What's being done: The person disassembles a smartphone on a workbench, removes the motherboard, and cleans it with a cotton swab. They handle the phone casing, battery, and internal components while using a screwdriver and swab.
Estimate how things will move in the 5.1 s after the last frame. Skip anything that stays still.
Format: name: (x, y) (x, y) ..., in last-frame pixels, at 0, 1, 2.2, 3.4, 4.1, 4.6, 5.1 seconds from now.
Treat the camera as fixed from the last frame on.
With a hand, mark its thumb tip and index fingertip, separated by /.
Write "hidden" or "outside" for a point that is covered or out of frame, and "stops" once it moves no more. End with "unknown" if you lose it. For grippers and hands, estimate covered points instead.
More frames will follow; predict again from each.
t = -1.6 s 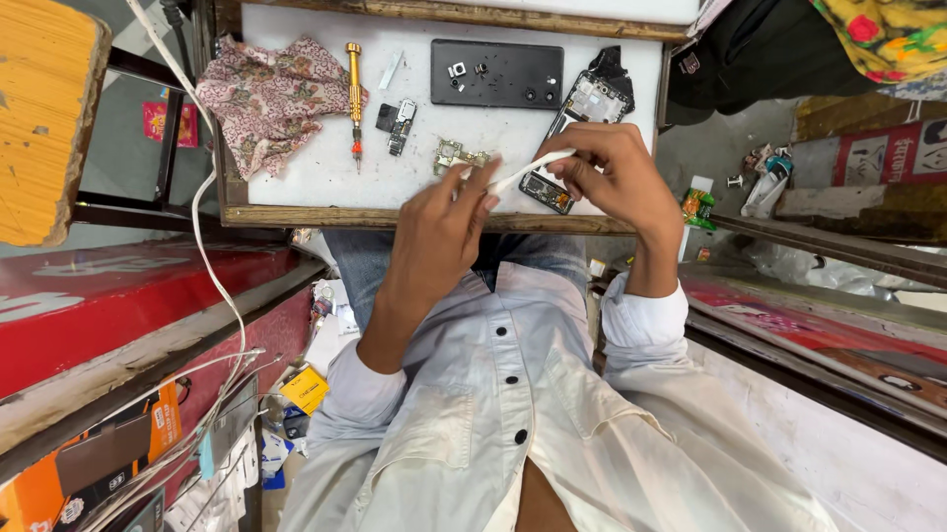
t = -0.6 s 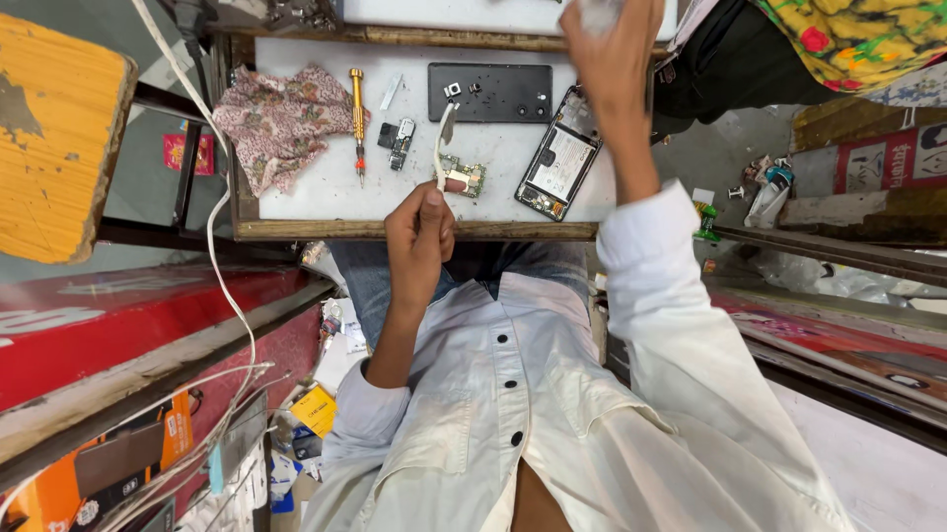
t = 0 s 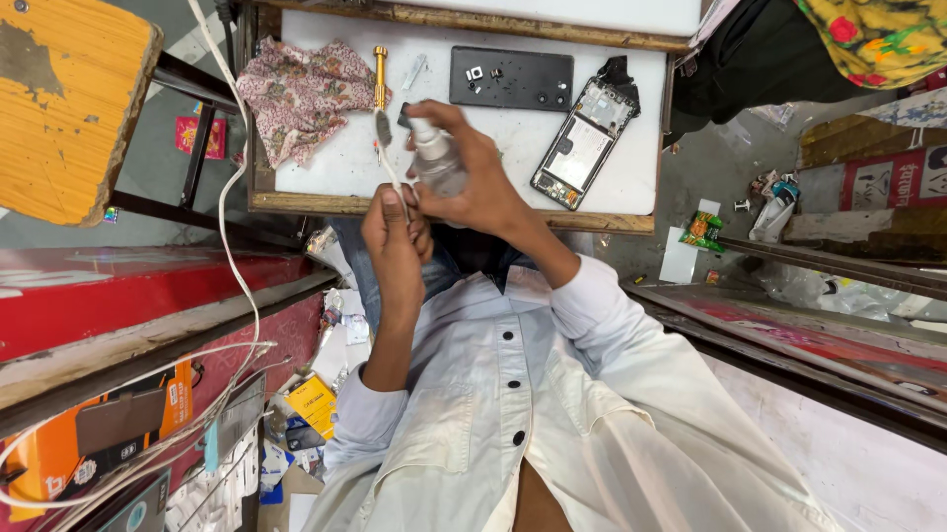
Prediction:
white toothbrush: (389, 170) (325, 203) (361, 177) (464, 171) (496, 154) (506, 155) (507, 139)
clear spray bottle: (438, 163) (367, 187) hidden hidden hidden outside outside
green phone motherboard: (478, 151) (478, 151) (478, 151) (503, 145) (518, 151) (523, 144) (520, 142)
left hand: (385, 190)/(414, 206) (327, 224)/(360, 234) (362, 198)/(383, 203) (458, 200)/(456, 161) (473, 205)/(492, 154) (481, 201)/(507, 145) (477, 200)/(506, 141)
right hand: (415, 187)/(413, 107) (336, 204)/(329, 144) unknown

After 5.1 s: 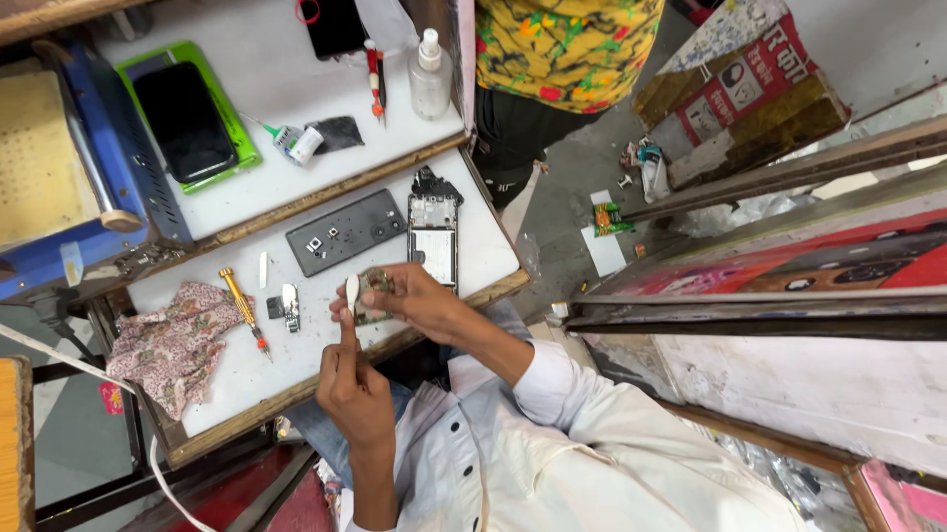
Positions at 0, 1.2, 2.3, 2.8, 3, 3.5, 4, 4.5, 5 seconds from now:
white toothbrush: (351, 310) (362, 321) (363, 331) (350, 314) (362, 329) (355, 316) (370, 316) (350, 309) (344, 303)
green phone motherboard: (373, 294) (372, 274) (376, 287) (367, 306) (371, 292) (372, 291) (359, 272) (348, 276) (374, 285)
left hand: (357, 370)/(347, 317) (362, 366)/(350, 318) (361, 372)/(350, 322) (354, 370)/(343, 323) (355, 371)/(346, 324) (355, 373)/(347, 322) (366, 367)/(356, 317) (355, 367)/(343, 318) (335, 361)/(326, 310)
right hand: (363, 300)/(344, 293) (366, 277)/(350, 267) (366, 287)/(351, 280) (364, 296)/(349, 289) (362, 291)/(345, 285) (371, 270)/(353, 277) (362, 260)/(338, 256) (362, 263)/(335, 261) (354, 289)/(342, 275)

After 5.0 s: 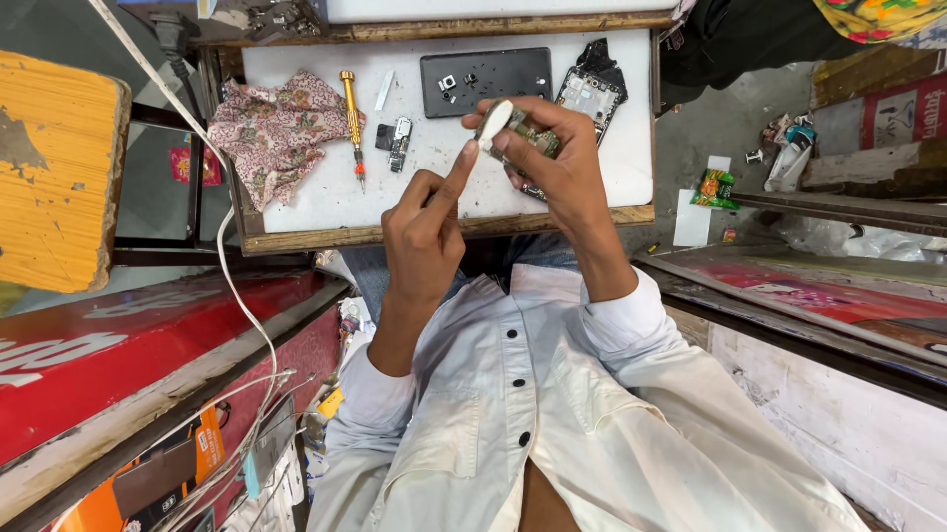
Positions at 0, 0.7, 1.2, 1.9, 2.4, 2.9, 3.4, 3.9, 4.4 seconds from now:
white toothbrush: (479, 145) (471, 159) (468, 165) (485, 142) (483, 143) (504, 185) (508, 184) (497, 206) (489, 220)
green phone motherboard: (528, 137) (521, 153) (522, 111) (518, 140) (512, 145) (504, 170) (494, 168) (500, 163) (534, 149)
left hand: (439, 206)/(464, 143) (448, 216)/(464, 154) (446, 223)/(456, 169) (468, 214)/(488, 161) (461, 219)/(482, 157) (475, 231)/(505, 175) (474, 238)/(505, 183) (463, 253)/(497, 198) (460, 262)/(499, 203)
right hand: (500, 133)/(489, 112) (507, 132)/(483, 118) (565, 78)/(496, 76) (574, 82)/(490, 103) (585, 90)/(465, 99) (594, 72)/(488, 93) (564, 63)/(507, 71) (558, 61)/(511, 66) (566, 76)/(553, 28)

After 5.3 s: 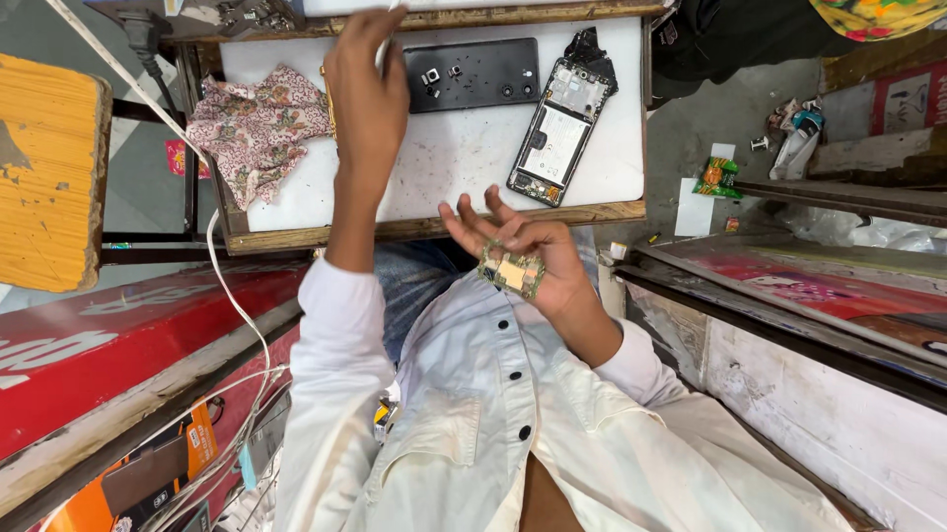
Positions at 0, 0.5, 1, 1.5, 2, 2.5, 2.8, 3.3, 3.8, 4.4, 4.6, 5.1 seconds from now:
green phone motherboard: (512, 270) (477, 236) (482, 161) (450, 166) (446, 158) (455, 170) (456, 172) (453, 155) (449, 163) stops
thin metal blade: (373, 88) (373, 88) (373, 88) (379, 79) (373, 145) (382, 142) (380, 136) (406, 147) (410, 150) stops
right hand: (523, 228)/(504, 179) (473, 248)/(455, 215) (468, 176)/(476, 169) (459, 173)/(454, 145) (446, 183)/(456, 140) (460, 191)/(461, 150) (459, 189)/(461, 149) (458, 177)/(458, 139) (459, 180)/(445, 147) stops

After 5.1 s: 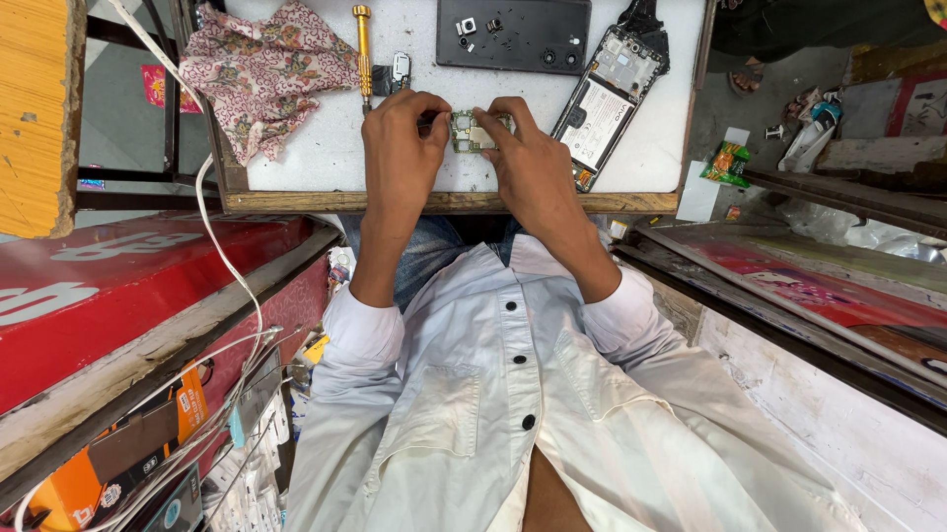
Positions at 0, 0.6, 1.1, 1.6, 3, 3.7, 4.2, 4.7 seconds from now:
thin metal blade: (448, 114) (452, 114) (427, 121) (426, 116) (448, 128) (449, 126) (446, 125) (440, 131)
left hand: (443, 115)/(444, 106) (444, 115)/(443, 108) (422, 123)/(425, 113) (420, 121)/(420, 112) (442, 134)/(441, 120) (441, 131)/(441, 121) (441, 131)/(440, 120) (435, 138)/(433, 128)
right hand: (482, 156)/(477, 115) (479, 163)/(484, 119) (479, 150)/(477, 103) (462, 140)/(473, 100) (461, 142)/(472, 100) (462, 141)/(473, 99) (460, 140)/(473, 100) (459, 166)/(476, 98)

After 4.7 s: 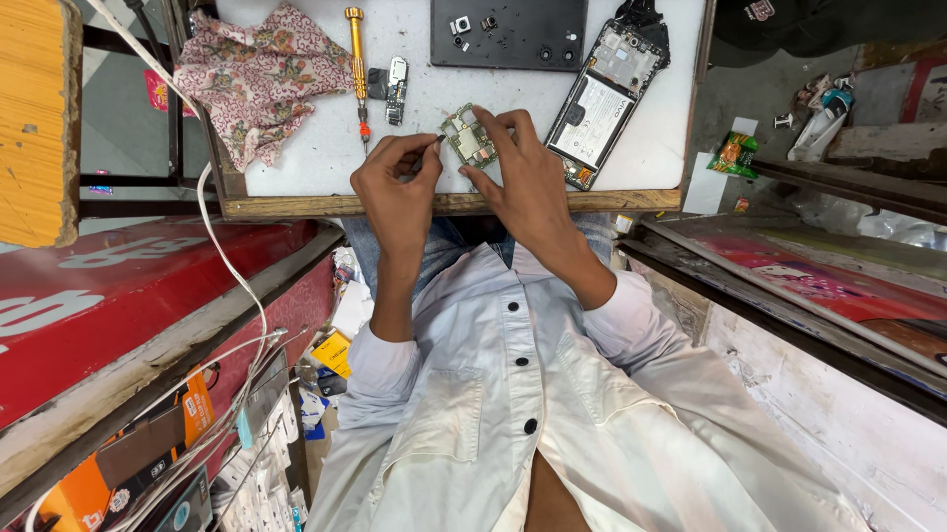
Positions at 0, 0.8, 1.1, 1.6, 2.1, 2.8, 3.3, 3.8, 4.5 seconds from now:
green phone motherboard: (469, 136) (462, 137) (464, 138) (466, 138) (466, 135) (468, 136) (468, 135) (485, 123) (467, 130)
right hand: (460, 172)/(475, 105) (451, 173)/(478, 97) (456, 173)/(474, 106) (456, 171)/(476, 107) (455, 169)/(479, 103) (456, 172)/(480, 103) (456, 169)/(483, 109) (477, 126)/(478, 93) (465, 147)/(471, 110)

